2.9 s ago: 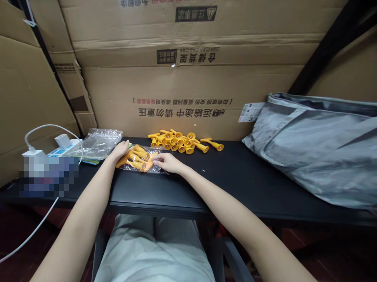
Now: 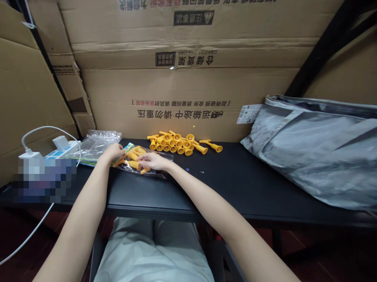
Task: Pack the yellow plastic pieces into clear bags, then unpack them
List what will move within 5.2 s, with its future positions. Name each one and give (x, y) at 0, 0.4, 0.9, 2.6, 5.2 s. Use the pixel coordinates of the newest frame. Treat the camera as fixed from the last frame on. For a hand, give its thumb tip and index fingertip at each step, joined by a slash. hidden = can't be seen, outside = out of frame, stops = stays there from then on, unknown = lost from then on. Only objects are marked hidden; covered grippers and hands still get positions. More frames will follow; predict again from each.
yellow plastic horn piece: (212, 146) (212, 146) (212, 146) (212, 146) (171, 152)
left hand: (124, 151)/(123, 154) (133, 147)/(132, 152) (124, 149)/(125, 152) (121, 157)/(121, 155) (122, 158)/(121, 155)
right hand: (138, 164)/(135, 162) (140, 164)/(139, 166) (143, 160)/(143, 155) (149, 162)/(153, 161) (168, 155)/(166, 151)

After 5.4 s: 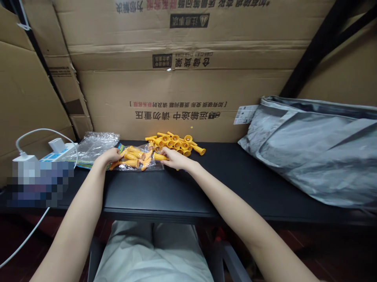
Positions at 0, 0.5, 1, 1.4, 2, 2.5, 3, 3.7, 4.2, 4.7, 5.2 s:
clear bag of yellow pieces: (135, 157) (135, 160) (134, 161) (135, 161) (134, 161) (133, 162) (137, 161) (150, 169) (147, 173) (147, 176) (150, 175)
yellow plastic horn piece: (161, 157) (143, 155) (138, 157) (138, 157) (137, 157) (136, 157) hidden hidden hidden hidden hidden
left hand: (120, 160)/(119, 157) (122, 161)/(120, 158) (132, 153)/(121, 159) (134, 154)/(120, 159) (131, 150)/(122, 158) (133, 154)/(121, 158) (131, 153)/(125, 152) (141, 155)/(139, 154) (144, 154)/(143, 154) (145, 153)/(141, 154) (141, 153)/(140, 152)
right hand: (161, 162)/(159, 157) (147, 159)/(141, 154) (143, 160)/(138, 158) (147, 161)/(146, 160) (143, 164)/(145, 162) (140, 161)/(141, 163) (151, 153)/(150, 163) (173, 153)/(181, 160) (169, 153)/(169, 156) (163, 149)/(165, 154) (164, 155)/(163, 152)

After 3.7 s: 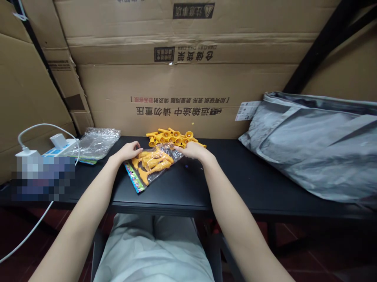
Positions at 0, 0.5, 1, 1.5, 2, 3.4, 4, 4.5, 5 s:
clear bag of yellow pieces: (151, 164) (149, 168) (149, 171) (152, 170) (153, 171) (151, 170) (156, 168) (161, 157) (217, 136)
right hand: (174, 148)/(182, 156) (170, 149)/(170, 152) (165, 145)/(166, 149) (165, 151)/(165, 148) (169, 152)/(169, 150) (160, 152)/(162, 152) (163, 152)/(163, 153) (174, 143)/(173, 141) (225, 136)/(222, 134)

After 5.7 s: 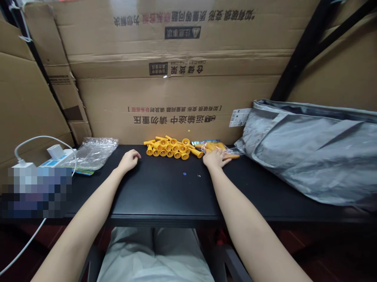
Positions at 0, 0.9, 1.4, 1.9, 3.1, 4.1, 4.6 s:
clear bag with colorful header: hidden (97, 153) (97, 153) (113, 139) (128, 155) (129, 156) (126, 156)
left hand: (135, 157)/(141, 160) (122, 155)/(122, 150) (109, 160)/(109, 156) (117, 146)/(123, 137) (128, 158)/(128, 156) (128, 159)/(128, 157) (125, 159)/(124, 158)
right hand: (209, 152)/(215, 148) (204, 143)/(209, 134) (193, 140)/(188, 133) (193, 142)/(188, 138) (180, 156)/(187, 156) (184, 156)/(190, 151) (195, 151)/(199, 148)

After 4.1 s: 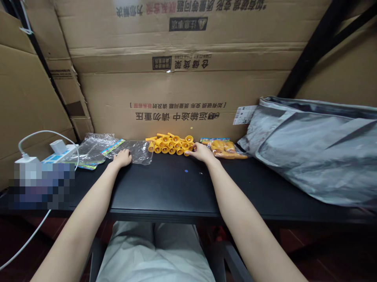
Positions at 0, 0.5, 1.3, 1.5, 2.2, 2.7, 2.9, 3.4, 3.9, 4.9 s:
clear bag with colorful header: (131, 152) (128, 152) (125, 153) (125, 153) (125, 153) (125, 153) (125, 153) (125, 153) (125, 153) (140, 152)
yellow plastic horn piece: hidden (196, 147) (207, 143) (207, 139) (201, 153) (188, 138) (169, 149) (148, 162) (149, 161) (154, 158)
left hand: (130, 155)/(130, 153) (127, 155)/(126, 154) (127, 154)/(122, 152) (127, 154)/(122, 152) (127, 154)/(122, 152) (126, 154)/(123, 154) (127, 154)/(121, 151) (126, 155)/(123, 152) (138, 156)/(134, 155) (153, 156)/(156, 158)
right hand: (186, 153)/(192, 149) (197, 148)/(202, 145) (202, 142)/(205, 141) (204, 137)/(207, 136) (191, 143)/(196, 147) (187, 142)/(183, 136) (172, 153)/(161, 145) (155, 159)/(152, 160) (151, 167)/(155, 167) (151, 163)/(150, 160)

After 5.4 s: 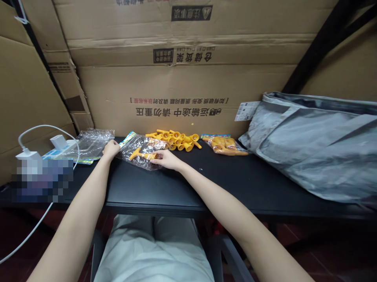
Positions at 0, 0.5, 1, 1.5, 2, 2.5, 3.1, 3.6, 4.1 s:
clear bag with colorful header: (141, 150) (152, 152) (154, 153) (146, 154) (140, 154) stops
yellow plastic horn piece: (143, 155) (143, 153) (143, 160) (131, 158) stops
yellow plastic horn piece: (193, 139) (193, 139) (193, 139) (193, 139) (193, 138) (192, 137) (192, 128) (171, 133) (162, 153)
left hand: (120, 147)/(120, 146) (130, 151)/(135, 147) (136, 144)/(135, 136) (133, 144)/(127, 138) (128, 145)/(123, 140) stops
right hand: (150, 162)/(149, 157) (150, 161)/(149, 156) (148, 166)/(146, 158) (182, 139)/(177, 139) (195, 143)/(196, 133) (192, 141)/(194, 136) (196, 136)/(199, 131) (178, 135)/(178, 131) (168, 155)/(168, 152)

